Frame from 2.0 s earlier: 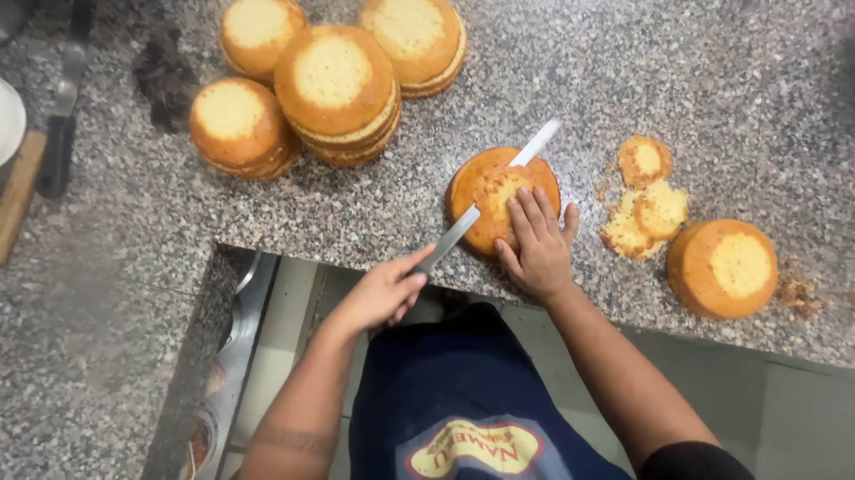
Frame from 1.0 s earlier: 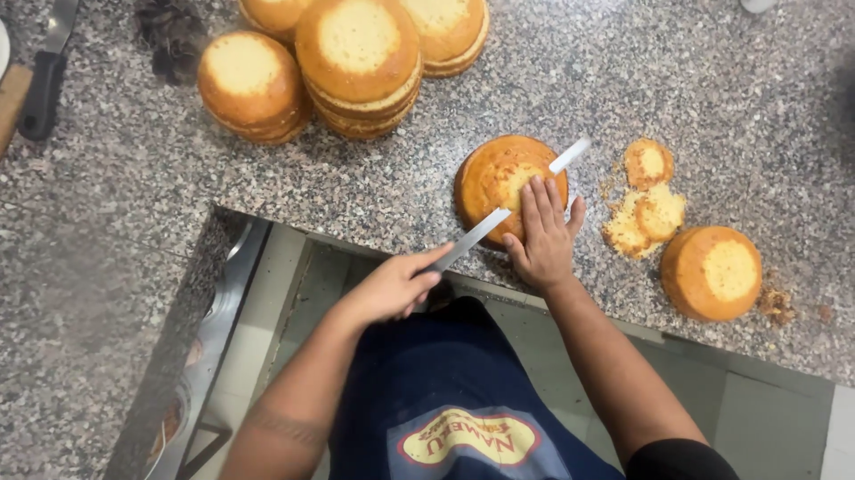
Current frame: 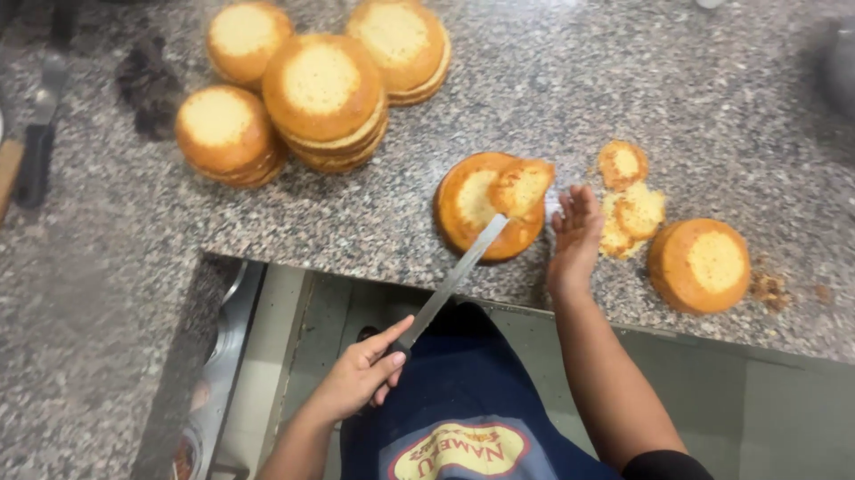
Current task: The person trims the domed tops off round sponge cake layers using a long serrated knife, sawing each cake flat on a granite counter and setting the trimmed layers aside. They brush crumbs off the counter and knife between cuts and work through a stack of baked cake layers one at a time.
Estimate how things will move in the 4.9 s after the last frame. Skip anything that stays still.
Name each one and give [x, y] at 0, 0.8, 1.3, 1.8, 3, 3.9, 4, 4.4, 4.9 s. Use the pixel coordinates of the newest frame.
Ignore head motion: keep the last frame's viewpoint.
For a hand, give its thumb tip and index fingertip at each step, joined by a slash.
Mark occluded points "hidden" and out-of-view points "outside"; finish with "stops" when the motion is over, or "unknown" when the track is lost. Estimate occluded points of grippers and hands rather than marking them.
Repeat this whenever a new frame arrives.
long serrated knife with black handle: [438, 299] [453, 289] [382, 249] [381, 249] [376, 258] [363, 261] [375, 258] [390, 255] [413, 259]
thin round cake-top slice: [521, 187] [661, 183] [627, 190] stops
left hand: [401, 359]/[411, 321] [393, 370]/[402, 352] [359, 353]/[360, 340] [358, 358]/[356, 350] [359, 368]/[355, 356] [353, 372]/[346, 358] [363, 365]/[360, 354] [375, 363]/[370, 351] [377, 369]/[372, 351]
right hand: [592, 216]/[586, 185] [780, 202]/[716, 180] [499, 231]/[515, 184] [437, 219]/[447, 170] [462, 169]/[477, 129] [517, 172]/[530, 138] [428, 215]/[443, 164] [434, 213]/[444, 169] [455, 220]/[459, 192]

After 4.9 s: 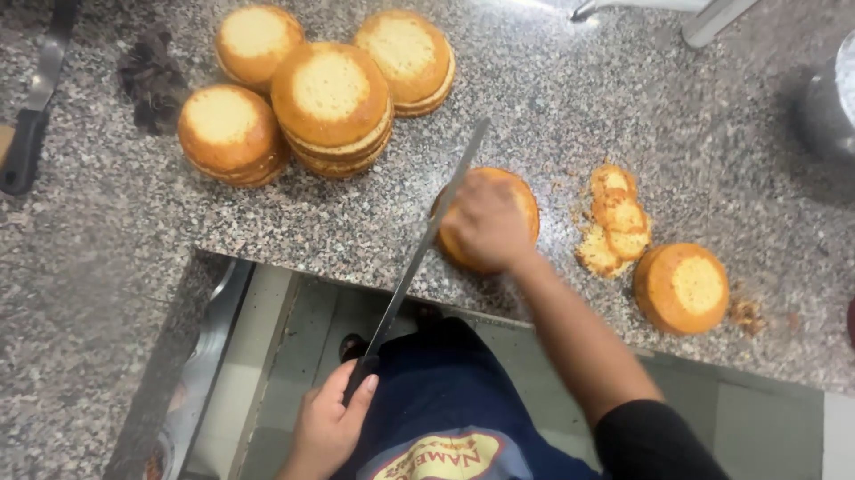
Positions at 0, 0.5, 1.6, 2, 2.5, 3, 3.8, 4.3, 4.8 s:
long serrated knife with black handle: [412, 269] [388, 259] [579, 269] [541, 228] [494, 222] [448, 217] [300, 304] [256, 335] [399, 316]
left hand: [371, 380]/[365, 361] [354, 383]/[347, 365] [456, 330]/[464, 307] [427, 285]/[431, 275] [395, 286]/[399, 279] [377, 295]/[371, 279] [307, 341]/[322, 361] [249, 410]/[245, 435] [354, 385]/[335, 402]
right hand: [452, 233]/[456, 205] [509, 213]/[522, 182] [571, 218]/[490, 186] [571, 236]/[485, 207] [567, 253]/[478, 221] [566, 275]/[504, 241] [426, 314]/[414, 306] [396, 316]/[386, 309] [441, 257]/[459, 211]

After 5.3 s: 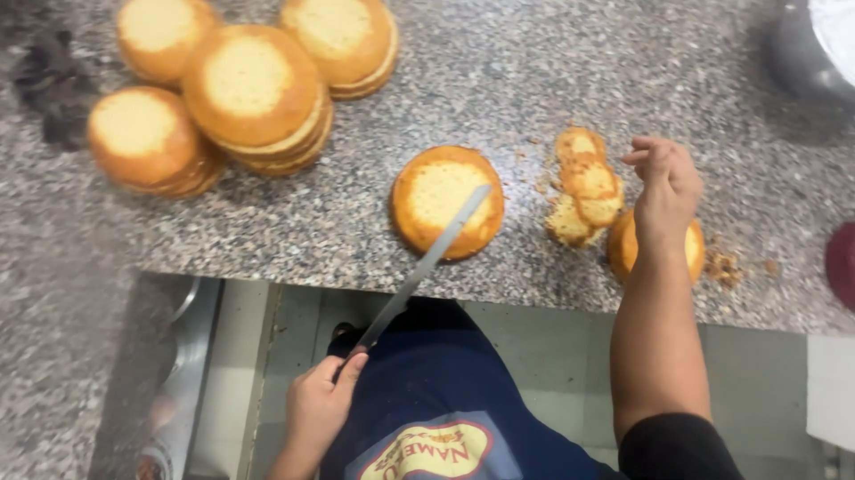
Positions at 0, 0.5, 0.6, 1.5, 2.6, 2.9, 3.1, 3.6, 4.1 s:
long serrated knife with black handle: [405, 291] [374, 283] [363, 283] [326, 272] [374, 249] [343, 274] [330, 296] [309, 296] [406, 216]
round golden sponge cake: [448, 201] [448, 201] [448, 201] [448, 201] [448, 201] [448, 201] [450, 196] [459, 210] [604, 21]
left hand: [362, 356]/[348, 372] [347, 363]/[340, 378] [334, 362]/[330, 376] [332, 373]/[328, 360] [350, 352]/[342, 336] [336, 375]/[326, 360] [323, 393]/[309, 379] [324, 386]/[302, 358] [403, 293]/[385, 258]
right hand: [664, 147]/[640, 154] outside/[842, 231] [823, 239]/[799, 253] [569, 183]/[570, 176] [706, 171]/[682, 167] [467, 156]/[476, 122] [415, 152]/[435, 125] [471, 198]/[448, 166] [651, 10]/outside

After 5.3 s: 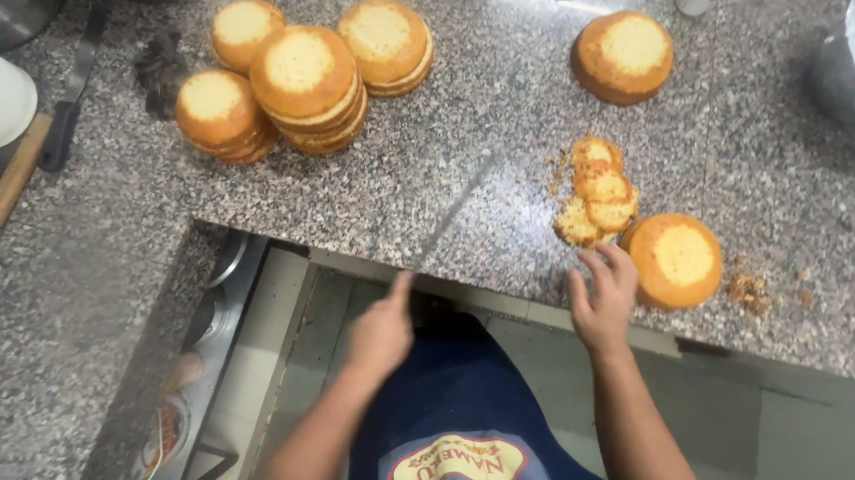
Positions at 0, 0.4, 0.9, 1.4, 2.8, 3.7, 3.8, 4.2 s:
long serrated knife with black handle: [436, 240] [346, 239] [359, 269] [396, 203] [316, 358] [413, 292] [366, 275] [366, 281]
left hand: [398, 310]/[398, 271] [345, 309]/[342, 278] [347, 323]/[345, 288] [371, 288]/[372, 252] [315, 433]/[324, 454] [374, 363]/[372, 379] [352, 344]/[355, 341] [413, 315]/[412, 286]
right hand: [573, 272]/[582, 255] [537, 263]/[554, 240] [538, 259]/[552, 239] [543, 259]/[554, 243] [528, 267]/[543, 247] [680, 240]/[674, 241] [722, 258]/[703, 260] [626, 268]/[607, 268]

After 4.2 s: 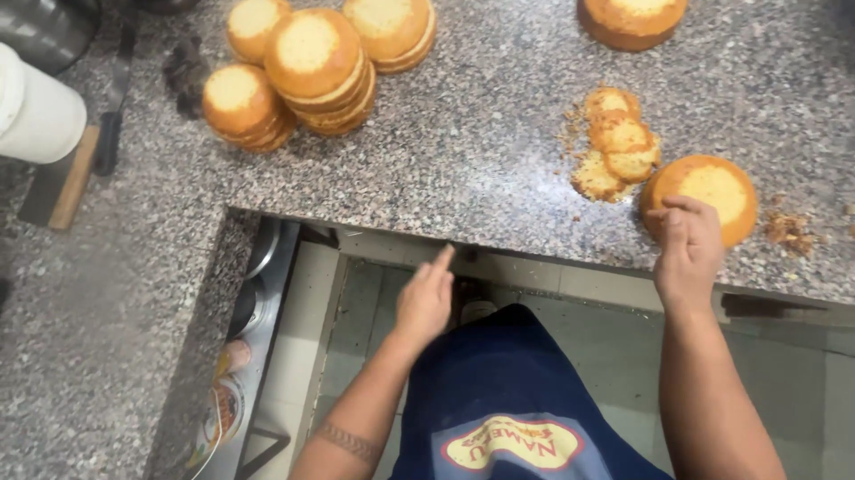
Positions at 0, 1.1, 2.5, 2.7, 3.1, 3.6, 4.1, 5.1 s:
long serrated knife with black handle: [404, 249] [407, 265] [380, 251] [411, 163] [377, 311] [401, 295] [488, 267] [547, 164]
left hand: [450, 277]/[448, 248] [377, 340]/[384, 304] [379, 291]/[369, 276] [402, 220]/[391, 223] [371, 368]/[364, 373] [372, 362]/[369, 367] [432, 339]/[433, 357] [483, 263]/[468, 239]
right hand: [675, 211]/[654, 215] [596, 245]/[589, 250] [536, 231]/[537, 228] [510, 253]/[507, 244] [513, 248]/[509, 240] [510, 257]/[507, 245] [559, 182]/[568, 164] [670, 198]/[583, 169]

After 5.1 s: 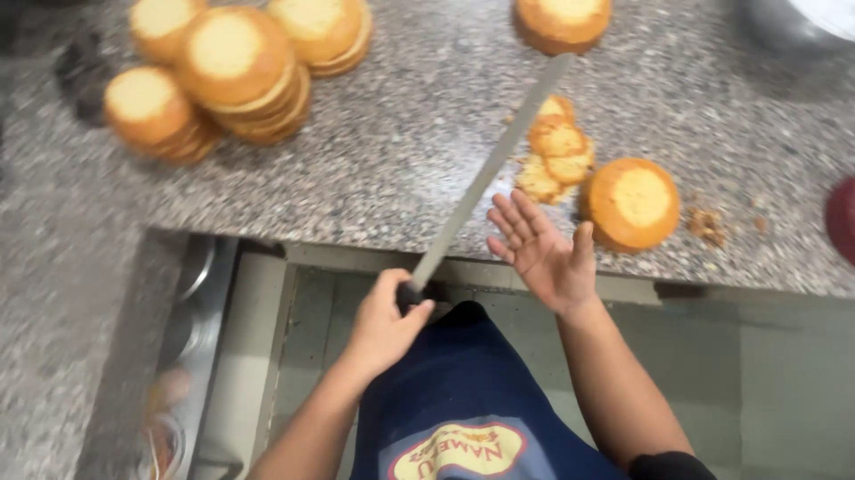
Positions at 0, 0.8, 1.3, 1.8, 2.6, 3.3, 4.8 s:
long serrated knife with black handle: [478, 189] [463, 239] [412, 177] [396, 203] [372, 244] [509, 270] [422, 267]
left hand: [422, 293]/[406, 268] [404, 294]/[402, 288] [373, 262]/[366, 270] [397, 290]/[394, 291] [369, 269]/[368, 266] [382, 278]/[379, 279] [361, 341]/[356, 315]
right hand: [593, 224]/[513, 192] [496, 265]/[433, 209] [518, 254]/[434, 213] [529, 242]/[437, 206] [544, 231]/[447, 200] [484, 232]/[424, 322] [506, 336]/[513, 329]

